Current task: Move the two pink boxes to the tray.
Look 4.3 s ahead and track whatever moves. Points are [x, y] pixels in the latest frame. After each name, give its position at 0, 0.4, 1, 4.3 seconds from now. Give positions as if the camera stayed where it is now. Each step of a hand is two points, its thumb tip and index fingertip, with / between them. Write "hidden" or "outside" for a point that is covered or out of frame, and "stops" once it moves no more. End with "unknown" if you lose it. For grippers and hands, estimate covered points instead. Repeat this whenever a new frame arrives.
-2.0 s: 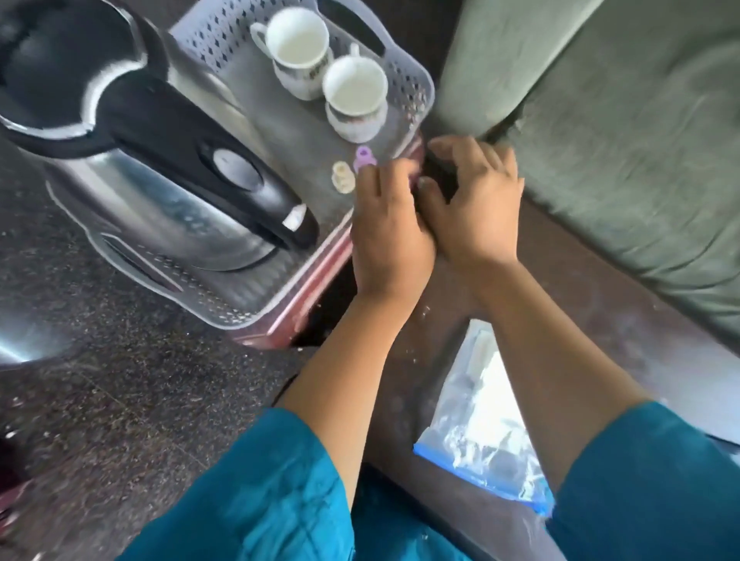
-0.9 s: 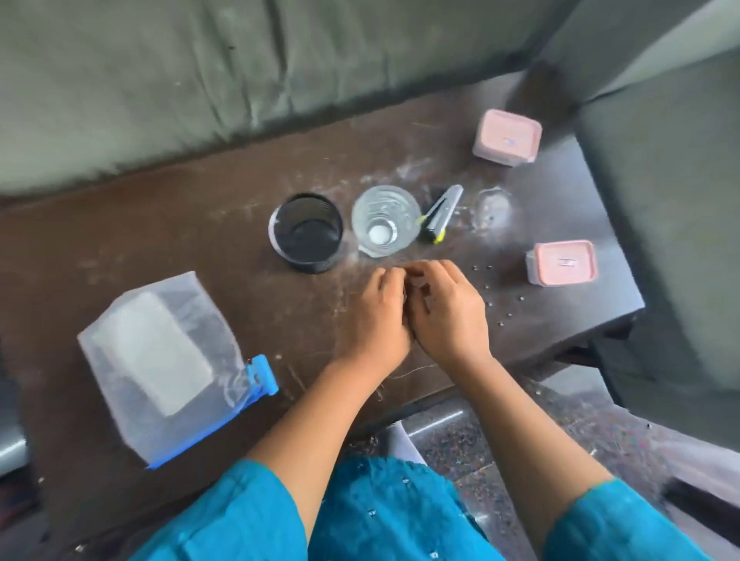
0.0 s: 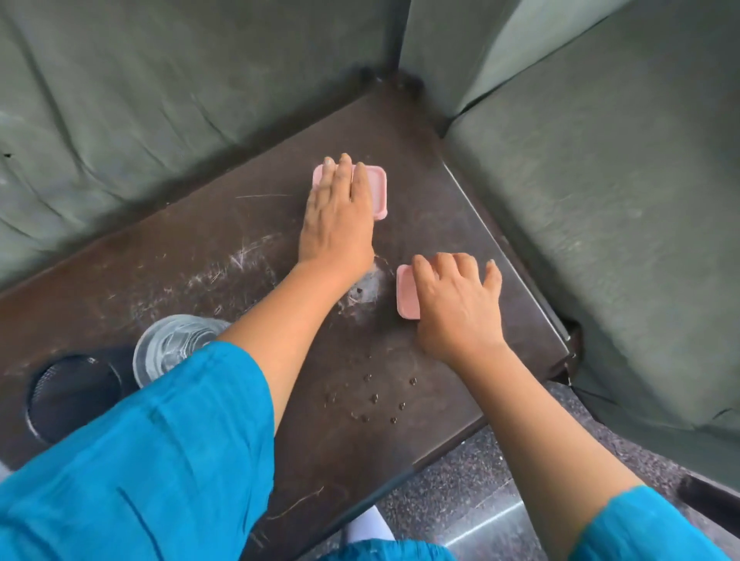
pink lidded box: [353, 192] [361, 201] outside outside
pink lidded box: [425, 291] [401, 265] [126, 202] outside
left hand: [353, 225]/[353, 156] [345, 217]/[355, 161] [51, 171]/outside outside
right hand: [433, 314]/[423, 271] [404, 292]/[391, 223] [153, 244]/[107, 153] outside

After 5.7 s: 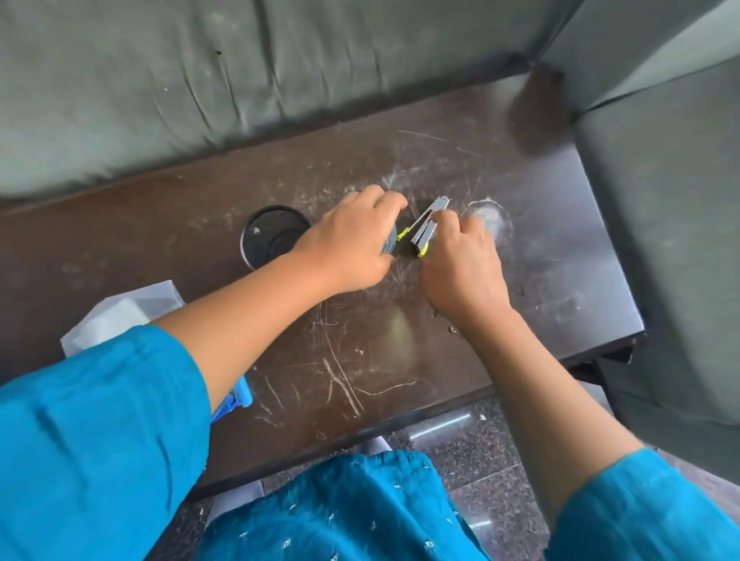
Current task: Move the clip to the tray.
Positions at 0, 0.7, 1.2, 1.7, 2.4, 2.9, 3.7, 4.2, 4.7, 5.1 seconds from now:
grey and yellow clip: [424, 226] [431, 198] [224, 134] outside [177, 345] [132, 314] outside outside outside outside
small blue clip: [242, 392] [242, 392] [242, 392] [242, 392] [228, 375] [245, 364] outside outside outside outside
left hand: [390, 254]/[400, 203] [406, 204]/[397, 175] [220, 188]/[199, 91] outside [158, 364]/[130, 358] [121, 348]/[83, 337] outside outside outside outside
right hand: [442, 253]/[441, 223] [411, 221]/[414, 220] [225, 154]/[221, 145] outside [216, 394]/[224, 360] [227, 344]/[238, 327] outside outside outside outside

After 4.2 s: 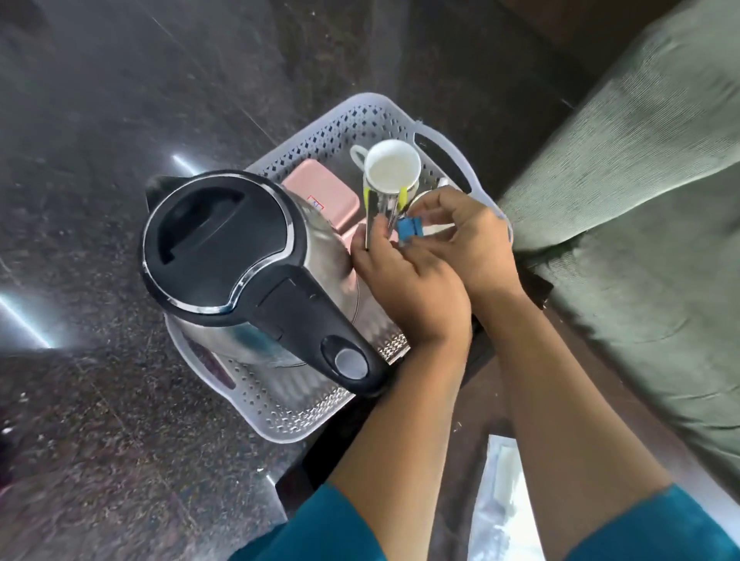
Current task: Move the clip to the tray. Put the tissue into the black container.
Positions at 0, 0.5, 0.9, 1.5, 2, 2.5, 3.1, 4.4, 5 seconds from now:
grey and yellow clip: [383, 212] [353, 231] [358, 243] stops
small blue clip: [409, 229] [387, 242] [386, 253] stops
clear zip bag with blue seal: [504, 503] [504, 503] [504, 503] [504, 503] [513, 488] outside hidden outside hidden
white folded tissue: [515, 503] [515, 503] [515, 503] [515, 503] [525, 492] outside hidden hidden hidden
left hand: [396, 250]/[384, 219] [404, 238]/[370, 211] [464, 251]/[416, 226] outside/[699, 548] outside outside unknown
right hand: [409, 239]/[407, 218] [393, 242]/[396, 246] [438, 240]/[449, 272] [686, 550]/outside outside outside unknown

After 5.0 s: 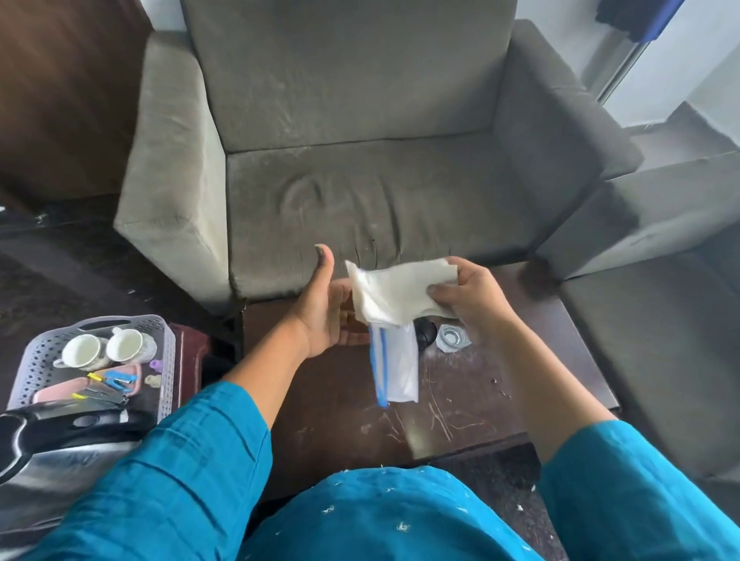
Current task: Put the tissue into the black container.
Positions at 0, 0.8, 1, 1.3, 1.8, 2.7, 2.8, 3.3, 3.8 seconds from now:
clear zip bag with blue seal: [393, 356] [421, 327] [440, 327] [422, 338] [395, 313] [408, 341] [408, 340] [396, 327] [354, 318]
white folded tissue: [400, 291] [438, 299] [434, 303] [425, 309] [439, 318] [416, 333] [417, 332] [424, 323] [424, 323]
left hand: [322, 243]/[389, 283] [409, 304]/[413, 298] [417, 316]/[419, 298] [400, 337]/[397, 320] [373, 332]/[367, 318] [388, 348]/[386, 322] [389, 346]/[384, 321] [370, 324]/[359, 307] [324, 286]/[314, 273]
right hand: [429, 296]/[422, 277] [475, 304]/[468, 287] [478, 302]/[468, 287] [471, 301]/[455, 289] [478, 308]/[453, 305] [428, 321]/[432, 300] [419, 313]/[426, 297] [418, 333]/[402, 314] [353, 270]/[341, 265]

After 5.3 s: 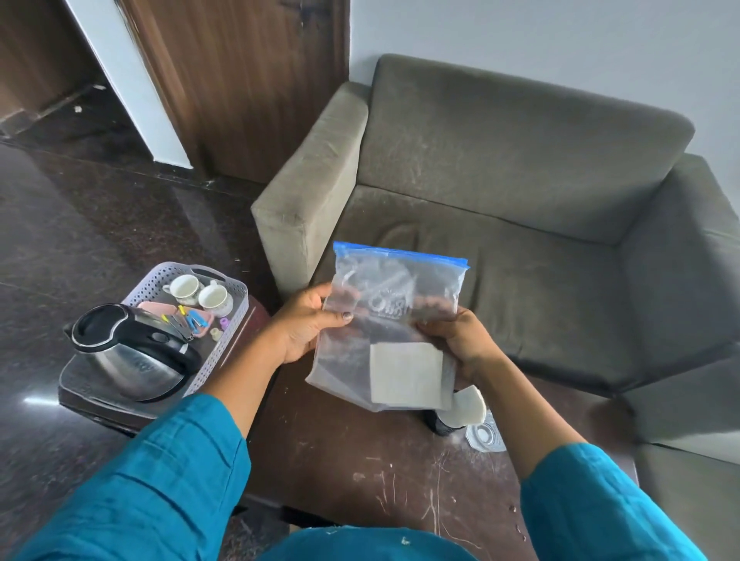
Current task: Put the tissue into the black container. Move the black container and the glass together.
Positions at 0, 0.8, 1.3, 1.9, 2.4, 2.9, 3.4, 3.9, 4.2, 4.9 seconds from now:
clear zip bag with blue seal: [387, 327] [359, 323] [258, 308] [194, 306] [188, 316] [176, 311] [173, 306] [173, 306] [173, 306] hidden
left hand: [353, 325]/[359, 299] [326, 334]/[331, 317] [187, 315]/[188, 292] [129, 303]/[152, 292] [142, 317]/[151, 317] [139, 290]/[146, 288] [213, 320]/[217, 316] [383, 383]/[386, 377] [449, 427]/[455, 416] [458, 440]/[445, 370]
right hand: [416, 330]/[413, 309] [415, 299]/[396, 304] [283, 315]/[286, 295] [207, 313]/[204, 294] [201, 324]/[188, 302] [189, 315]/[189, 294] [215, 327]/[223, 298] [385, 392]/[393, 371] [458, 439]/[461, 419] [471, 457]/[520, 414]

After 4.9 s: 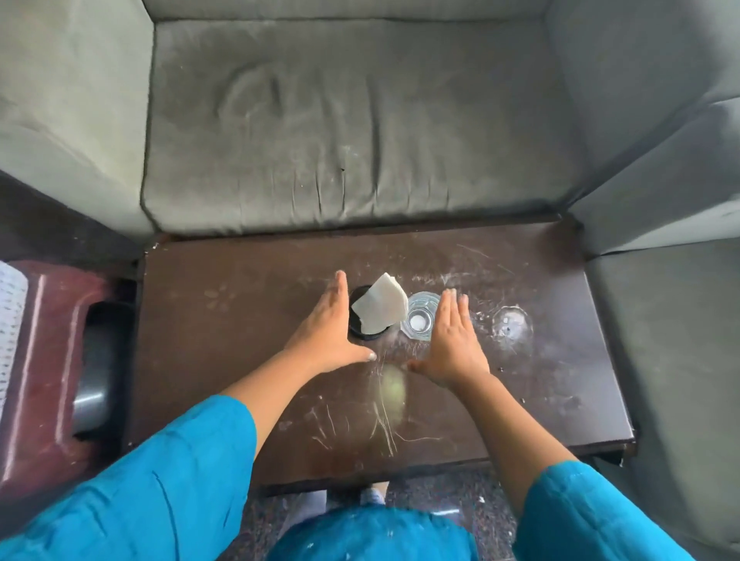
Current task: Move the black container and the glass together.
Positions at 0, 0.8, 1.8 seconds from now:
white folded tissue: [380, 304] [365, 307] [360, 316]
black mesh container: [367, 316] [356, 323] [352, 332]
clear drinking glass: [421, 317] [394, 327] [390, 323]
left hand: [377, 354]/[338, 268] [355, 346]/[347, 289] [356, 356]/[339, 294]
right hand: [401, 362]/[452, 288] [389, 350]/[400, 293] [395, 343]/[394, 288]

